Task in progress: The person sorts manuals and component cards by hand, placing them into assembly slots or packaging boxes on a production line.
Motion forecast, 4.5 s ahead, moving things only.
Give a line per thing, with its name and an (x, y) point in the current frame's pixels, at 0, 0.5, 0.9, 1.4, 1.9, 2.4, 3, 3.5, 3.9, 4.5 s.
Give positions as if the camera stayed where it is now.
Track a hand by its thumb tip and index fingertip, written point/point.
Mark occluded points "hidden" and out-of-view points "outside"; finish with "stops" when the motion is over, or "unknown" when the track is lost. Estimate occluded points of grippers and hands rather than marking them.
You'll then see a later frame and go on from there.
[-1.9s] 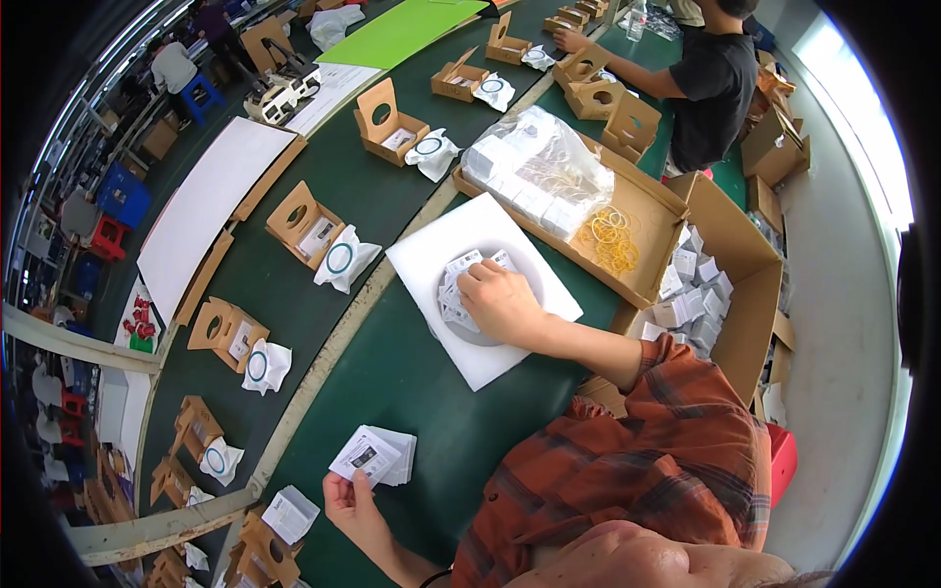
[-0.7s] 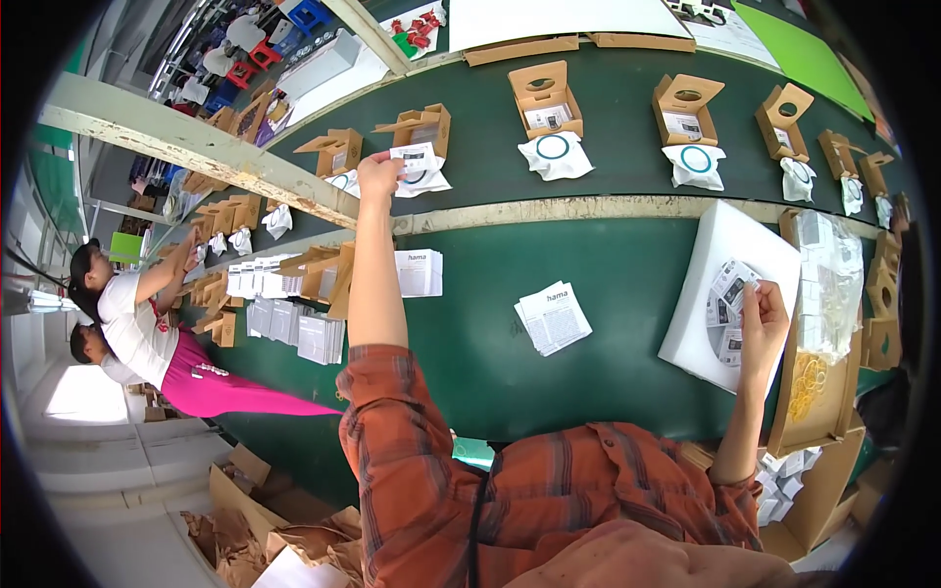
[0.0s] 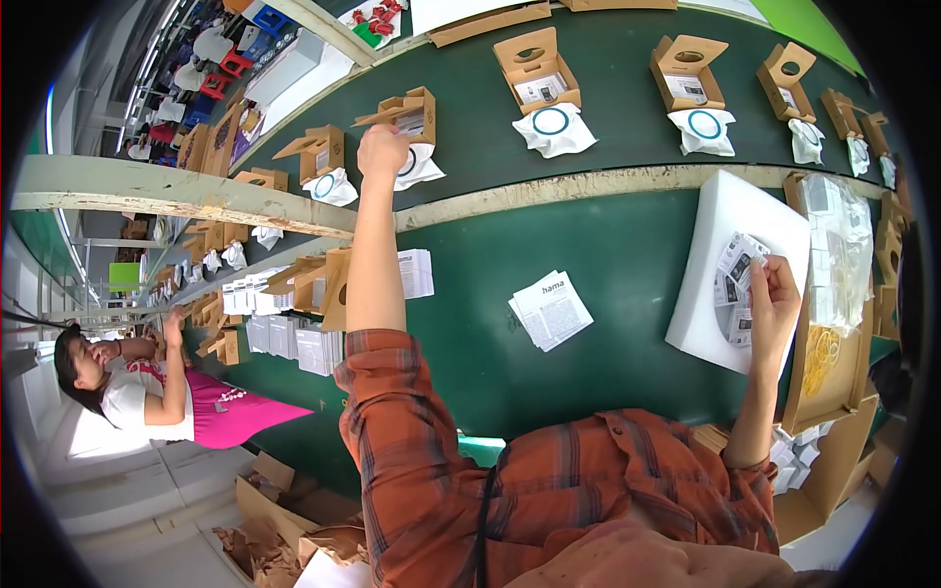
white hama manual: (410, 122) (420, 123) (520, 118) stops
small printed component card: (413, 121) (423, 121) (460, 156) stops
white hama manual: (551, 310) (551, 310) (551, 310) (551, 310) (561, 311) (553, 316) (616, 342) (592, 318) (588, 314) (447, 233)
small printed component card: hidden hidden (743, 262) (740, 275) (690, 293) (654, 318) (629, 353) (617, 334) (616, 324) (448, 238)
left hand: (402, 137)/(394, 131) (413, 132)/(412, 127) (516, 253)/(505, 225) (544, 338)/(537, 280) (543, 334)/(539, 285) (542, 328)/(533, 288) (597, 331)/(603, 320) (560, 317)/(563, 309) (551, 315)/(554, 306) (440, 233)/(439, 220)
right hand: (754, 263)/(754, 270) (753, 266)/(753, 271) (760, 262)/(759, 270) (754, 278)/(751, 283) (709, 291)/(709, 294) (674, 308)/(677, 311) (633, 327)/(643, 325) (728, 283)/(744, 270) (731, 286)/(745, 275) (749, 272)/(752, 258)

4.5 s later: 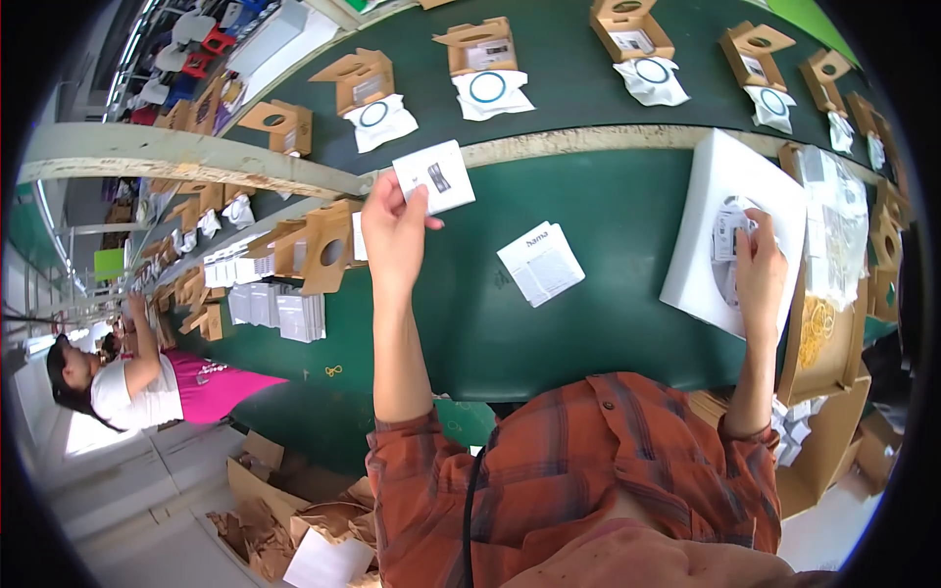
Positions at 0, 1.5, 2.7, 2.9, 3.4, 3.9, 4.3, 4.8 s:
white hama manual: (434, 178) (468, 51) stops
small printed component card: (435, 178) (473, 50) stops
white hama manual: (541, 263) (541, 263) (542, 280) (556, 285) (609, 294) (600, 277) (590, 272) (571, 262)
small printed component card: hidden (744, 233) (676, 265) (622, 291) (612, 287) (591, 273) (580, 269) (563, 259)
left hand: (425, 185)/(424, 173) (421, 106)/(422, 98) (514, 280)/(509, 267) (525, 279)/(522, 272) (583, 287)/(589, 274) (561, 279)/(567, 263) (548, 275)/(553, 259) (531, 264)/(536, 255)
right hand: (743, 233)/(746, 219) (755, 226)/(757, 236) (691, 267)/(696, 274) (637, 292)/(646, 290) (618, 283)/(627, 280) (709, 243)/(723, 228) (725, 247)/(744, 232) (729, 245)/(744, 229)

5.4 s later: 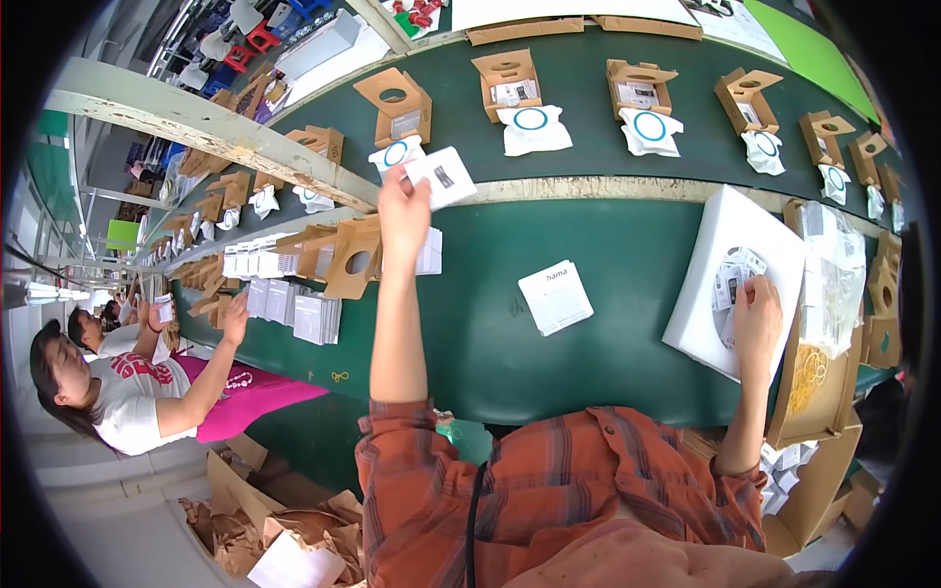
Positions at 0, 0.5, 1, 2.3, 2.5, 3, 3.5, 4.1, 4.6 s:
white hama manual: (441, 178) (401, 109) (527, 110) stops
small printed component card: (441, 176) (404, 105) (532, 110) stops
white hama manual: (556, 297) (556, 297) (556, 297) (556, 297) (573, 300) (555, 314) (576, 322) (567, 324) (575, 321)
small printed component card: hidden hidden hidden hidden hidden (734, 281) (602, 328) (597, 320) (597, 320)
left hand: (422, 180)/(415, 163) (387, 116)/(386, 111) (403, 122)/(396, 118) (544, 328)/(544, 278) (546, 322)/(548, 279) (541, 313)/(540, 294) (554, 301)/(566, 290) (535, 294)/(565, 279) (540, 298)/(569, 284)
right hand: (745, 289)/(749, 293) (749, 291)/(751, 289) (746, 290)/(752, 264) (748, 283)/(749, 274) (754, 285)/(757, 281) (741, 293)/(744, 291) (620, 327)/(615, 329) (621, 315)/(613, 318) (620, 314)/(613, 319)

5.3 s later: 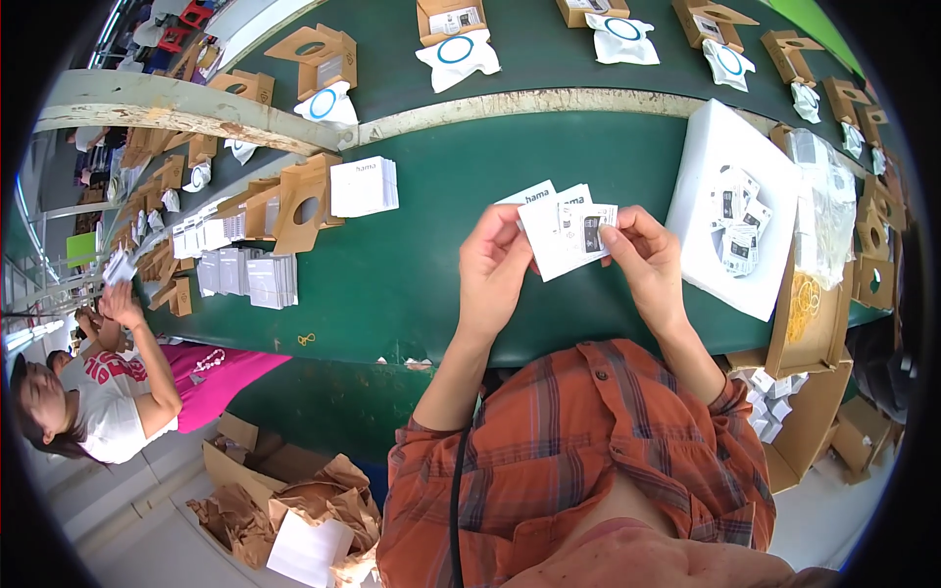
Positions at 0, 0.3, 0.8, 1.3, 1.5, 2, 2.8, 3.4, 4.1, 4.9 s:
white hama manual: (556, 238) (560, 226) (530, 211) (482, 193) (436, 153) (351, 55) (453, 14) stops
small printed component card: (587, 232) (576, 234) (552, 219) (497, 200) (447, 160) (358, 56) (460, 15) stops
white hama manual: (575, 196) (567, 189) (517, 202) (517, 202) (517, 202) (517, 202) (517, 202) (519, 198) (602, 229) (554, 200)
small printed component card: hidden hidden hidden hidden hidden hidden (728, 201) (732, 200) (611, 233) (562, 202)
left hand: (527, 225)/(539, 203) (547, 240)/(555, 225) (506, 219)/(506, 210) (469, 205)/(464, 190) (426, 158)/(429, 153) (346, 54)/(345, 58) (507, 169)/(490, 134) (493, 200)/(488, 190) (575, 222)/(580, 221) (520, 208)/(518, 193)
right hand: (605, 231)/(602, 239) (590, 231)/(595, 229) (654, 223)/(656, 219) (724, 213)/(743, 181) (726, 212)/(745, 177) (740, 205)/(747, 200) (756, 199)/(757, 188) (753, 207)/(752, 207) (642, 230)/(649, 227) (709, 213)/(730, 199)

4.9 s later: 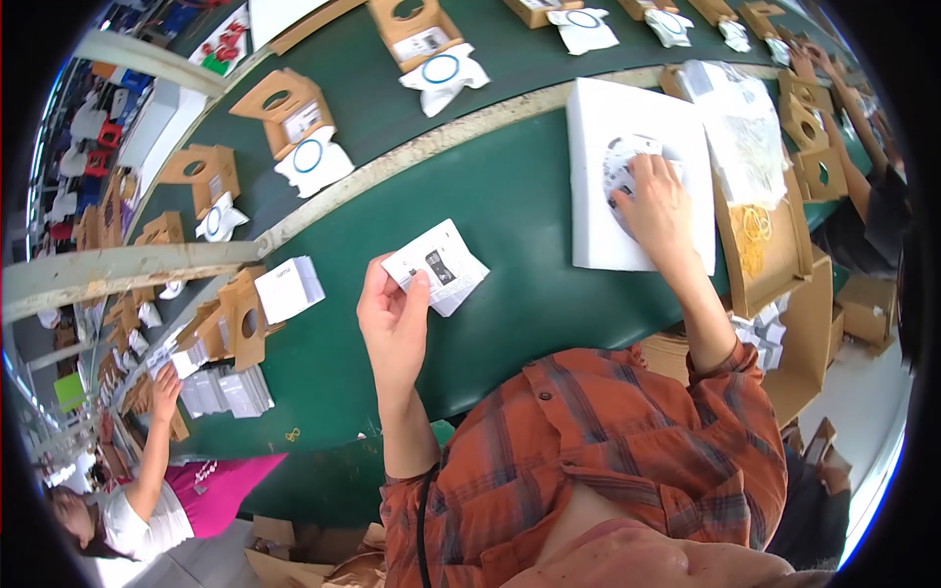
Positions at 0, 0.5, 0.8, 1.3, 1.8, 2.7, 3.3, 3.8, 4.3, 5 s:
white hama manual: (434, 263) (282, 209) (210, 173) (226, 165) (281, 128) stops
small printed component card: (437, 266) (277, 214) (206, 175) (226, 164) (285, 126) stops
white hama manual: hidden (452, 272) (452, 272) (452, 272) (452, 272) (452, 272) (463, 269) (463, 277) (445, 283) (508, 251)
small printed component card: hidden hidden hidden hidden hidden (643, 164) (637, 167) (635, 166) (635, 169) (522, 261)
left hand: (421, 270)/(417, 256) (287, 214)/(275, 200) (218, 176)/(205, 171) (227, 170)/(217, 163) (238, 171)/(229, 169) (456, 307)/(417, 257) (458, 306)/(431, 262) (452, 301)/(437, 276) (428, 299)/(423, 290) (497, 269)/(491, 240)
right hand: (623, 193)/(638, 171) (637, 185)/(645, 185) (650, 176)/(655, 182) (646, 182)/(655, 191) (644, 179)/(653, 189) (652, 171)/(658, 187) (647, 175)/(651, 184) (645, 176)/(651, 185) (644, 181)/(648, 189) (528, 252)/(532, 245)

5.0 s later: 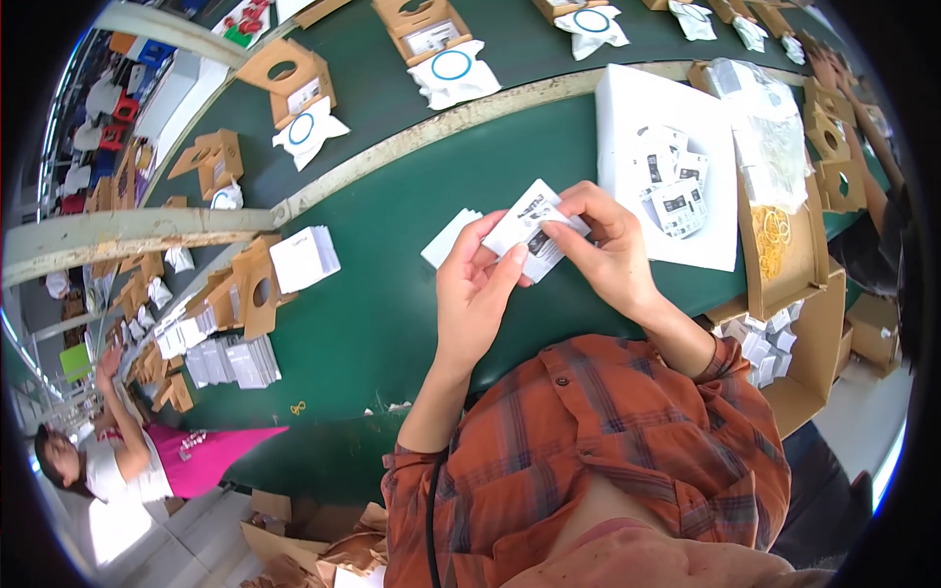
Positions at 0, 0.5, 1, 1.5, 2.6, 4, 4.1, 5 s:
white hama manual: (529, 229) (534, 231) (505, 233) (485, 235) (241, 149) (263, 120) stops
small printed component card: (543, 240) (565, 225) (524, 230) (496, 233) (243, 151) (265, 121) stops
left hand: (518, 246)/(513, 217) (512, 241)/(508, 229) (487, 250)/(474, 228) (473, 251)/(456, 229) (233, 160)/(223, 158) (409, 206)/(393, 178) (457, 260)/(430, 211) (448, 272)/(449, 262)
right hand: (549, 230)/(553, 224) (589, 201)/(593, 179) (653, 172)/(656, 144) (658, 161)/(660, 151) (679, 146)/(680, 147) (673, 153)/(671, 145) (673, 152)/(672, 146) (694, 157)/(688, 161)

